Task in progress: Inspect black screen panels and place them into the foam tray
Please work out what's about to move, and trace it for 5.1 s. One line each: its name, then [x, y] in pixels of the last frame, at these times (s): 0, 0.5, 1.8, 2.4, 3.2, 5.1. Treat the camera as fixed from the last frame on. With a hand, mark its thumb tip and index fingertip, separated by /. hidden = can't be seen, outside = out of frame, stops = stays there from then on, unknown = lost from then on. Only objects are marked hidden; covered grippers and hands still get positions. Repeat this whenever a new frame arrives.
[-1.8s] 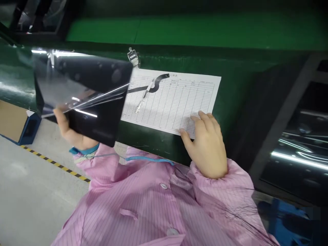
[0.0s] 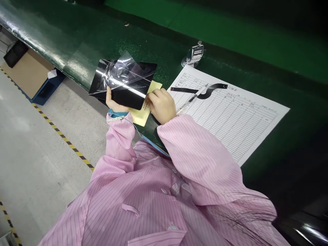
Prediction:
black glossy screen panel: [124, 83] [124, 83] [167, 65] [237, 71] hidden hidden
left hand: [108, 87]/[115, 85] [107, 88]/[118, 80] [131, 70]/[146, 60] [165, 56]/[150, 49] unknown
right hand: [150, 97]/[147, 101] [152, 97]/[149, 101] [242, 102]/[246, 98] [247, 146]/[277, 140] unknown

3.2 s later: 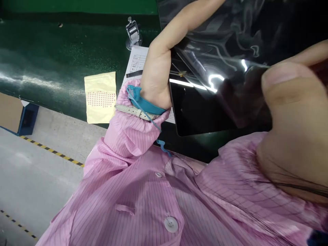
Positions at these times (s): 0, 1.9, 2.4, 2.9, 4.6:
black glossy screen panel: hidden hidden [230, 77] [246, 103] hidden

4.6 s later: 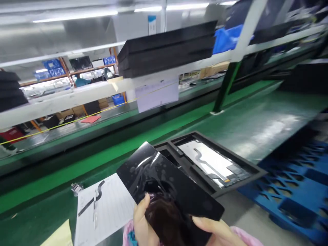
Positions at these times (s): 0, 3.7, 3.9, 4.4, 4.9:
black glossy screen panel: [167, 195] [177, 183] [177, 183] [175, 180] [177, 182]
left hand: [150, 194]/[158, 190] [168, 202]/[169, 189] [168, 202]/[169, 189] [168, 201]/[169, 189] [167, 196]/[156, 178]

